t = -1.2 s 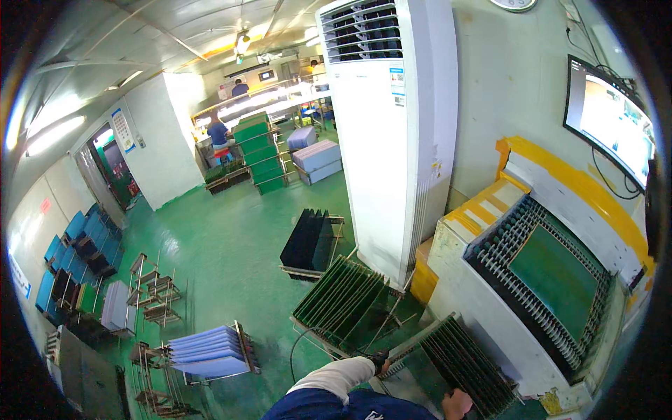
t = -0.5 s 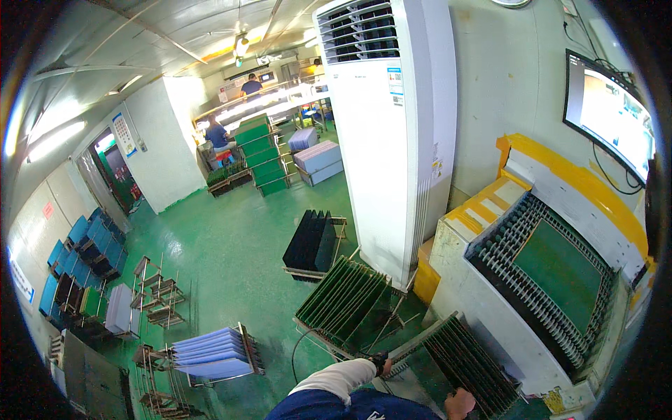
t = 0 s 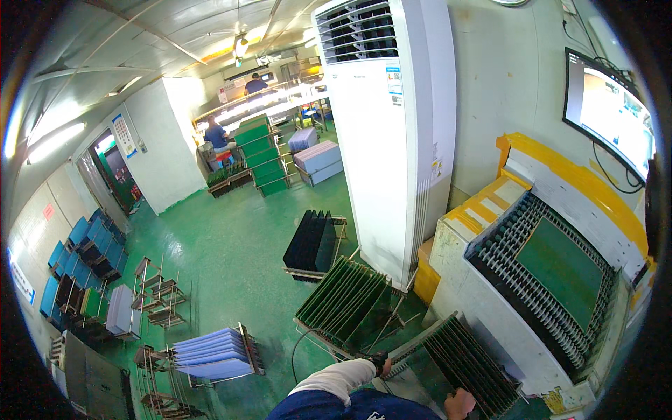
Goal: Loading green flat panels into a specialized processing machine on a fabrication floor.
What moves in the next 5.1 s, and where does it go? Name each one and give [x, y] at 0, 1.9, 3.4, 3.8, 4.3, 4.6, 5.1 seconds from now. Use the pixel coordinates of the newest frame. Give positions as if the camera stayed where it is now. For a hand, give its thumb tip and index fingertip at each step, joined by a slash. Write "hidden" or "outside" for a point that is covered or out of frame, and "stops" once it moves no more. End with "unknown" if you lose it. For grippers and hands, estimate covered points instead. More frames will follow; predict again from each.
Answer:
green flat panel: [430, 376] [437, 375] [560, 318] [563, 304] [565, 300] [565, 297] [566, 295]
left hand: [389, 364]/[385, 361] [390, 360]/[387, 362] [373, 370]/[367, 369] stops
right hand: [449, 404]/[452, 400] [472, 390]/[474, 385] [516, 360]/[515, 357] [514, 340]/[507, 343] [516, 336]/[509, 339] [518, 333]/[511, 335] [519, 329]/[512, 332]

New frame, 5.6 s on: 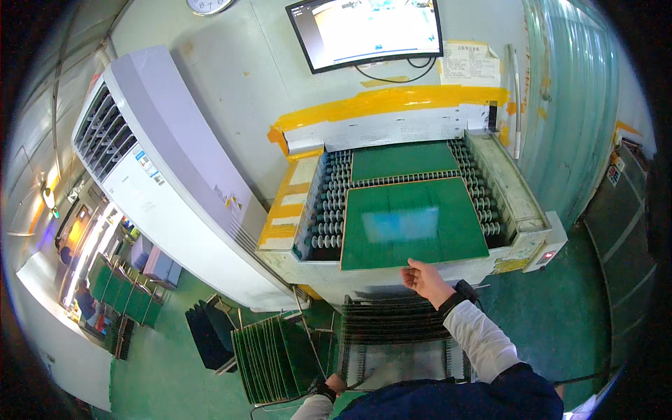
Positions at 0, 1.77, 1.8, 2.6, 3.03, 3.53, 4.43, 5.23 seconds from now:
green flat panel: [411, 223] [300, 288] stops
left hand: [350, 384]/[341, 388] [355, 371]/[352, 375] [354, 371]/[351, 375] [355, 367]/[354, 369] [349, 375]/[345, 377] [346, 369]/[342, 370] [350, 379]/[345, 377] [352, 366]/[348, 366]
right hand: [411, 260]/[408, 267] [421, 345]/[424, 340] [421, 344]/[424, 339] [420, 344]/[424, 339] [416, 345]/[421, 340] [418, 346]/[424, 341] [414, 343]/[419, 338] [423, 342]/[420, 330]

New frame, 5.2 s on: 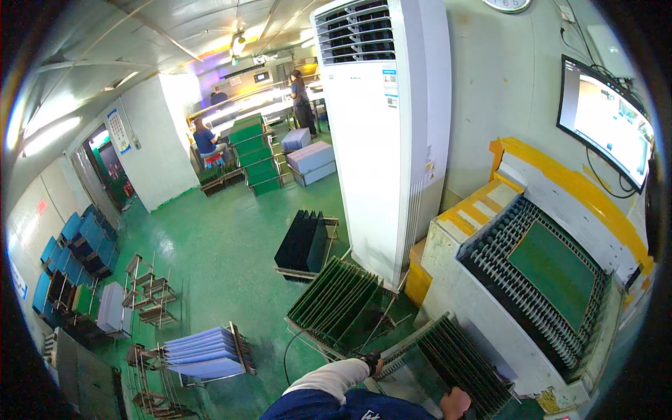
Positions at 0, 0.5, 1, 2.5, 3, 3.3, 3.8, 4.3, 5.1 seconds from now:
right hand: [446, 397]/[455, 387] [450, 389]/[457, 386] [450, 389]/[455, 389] [445, 384]/[447, 385] [447, 384]/[448, 387] [447, 384]/[448, 388] [448, 393]/[449, 397] [449, 400]/[454, 398] [444, 399]/[449, 402]

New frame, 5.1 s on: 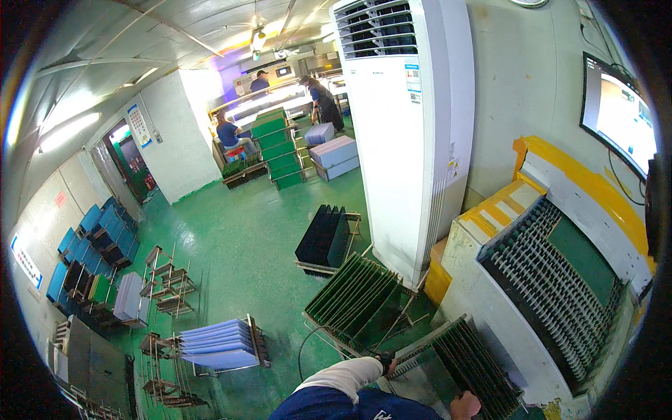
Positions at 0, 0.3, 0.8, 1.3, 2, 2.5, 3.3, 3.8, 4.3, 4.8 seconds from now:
green flat panel: [441, 379] [439, 378] [440, 378] [440, 380] [458, 379] [546, 327] [570, 292] [573, 282] [576, 283] [565, 274]
left hand: [395, 359]/[392, 359] [394, 360]/[389, 361] [392, 361]/[388, 361] [394, 367]/[388, 368] [396, 369]/[390, 371] [380, 367]/[377, 363] [369, 366]/[368, 364] [376, 364]/[372, 360] [376, 361]/[373, 362] [373, 368]/[368, 364]
right hand: [453, 402]/[457, 406] [456, 399]/[460, 404] [465, 391]/[471, 399] [467, 397]/[471, 405] [493, 396]/[501, 390] [539, 382]/[543, 373] [543, 320]/[534, 320] [534, 313]/[544, 302] [540, 311]/[550, 301] [477, 361]/[485, 349]

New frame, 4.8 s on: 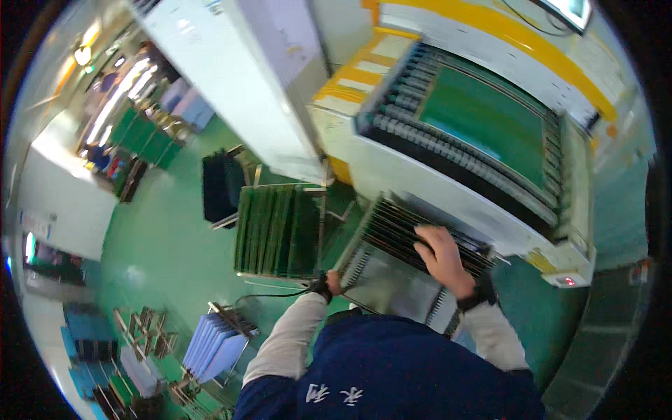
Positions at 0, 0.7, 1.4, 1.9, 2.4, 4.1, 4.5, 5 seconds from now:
green flat panel: hidden [381, 269] [386, 271] [391, 266] [398, 264] [484, 184] [485, 175] [489, 168]
left hand: [336, 283]/[329, 281] [350, 272]/[346, 273] [354, 268]/[346, 260] [355, 270]/[348, 265] [355, 270]/[348, 267] [335, 281]/[330, 278] [328, 281]/[328, 280] [334, 288]/[328, 279]
right hand: [418, 248]/[421, 231] [416, 283]/[416, 270] [413, 281]/[419, 268] [421, 268]/[426, 264] [428, 270]/[433, 263] [499, 233]/[499, 222] [477, 224]/[470, 226] [477, 212]/[468, 216]

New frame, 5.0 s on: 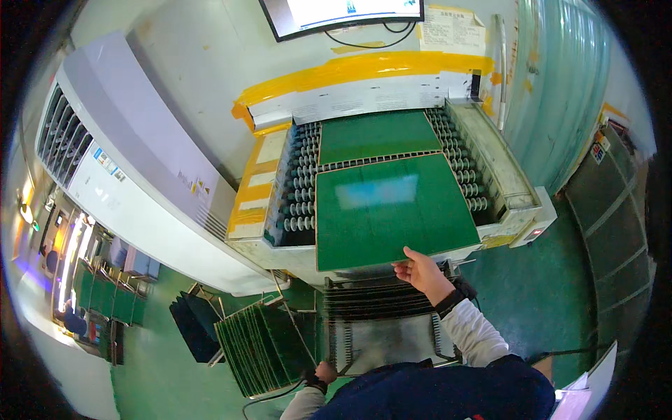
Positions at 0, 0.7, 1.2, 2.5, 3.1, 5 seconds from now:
green flat panel: [392, 210] [396, 204] [392, 206] [375, 202] stops
green flat panel: hidden hidden hidden [387, 320] [384, 313] [355, 301]
left hand: [334, 372]/[326, 367] [335, 370]/[328, 367] [334, 372]/[326, 368] [335, 369]/[328, 367] [349, 363]/[334, 362] [310, 345]/[325, 338]
right hand: [407, 248]/[402, 256] [409, 240]/[406, 248] [406, 238]/[402, 247] [406, 332]/[402, 321] [406, 317]/[408, 316] [421, 291]/[415, 289]

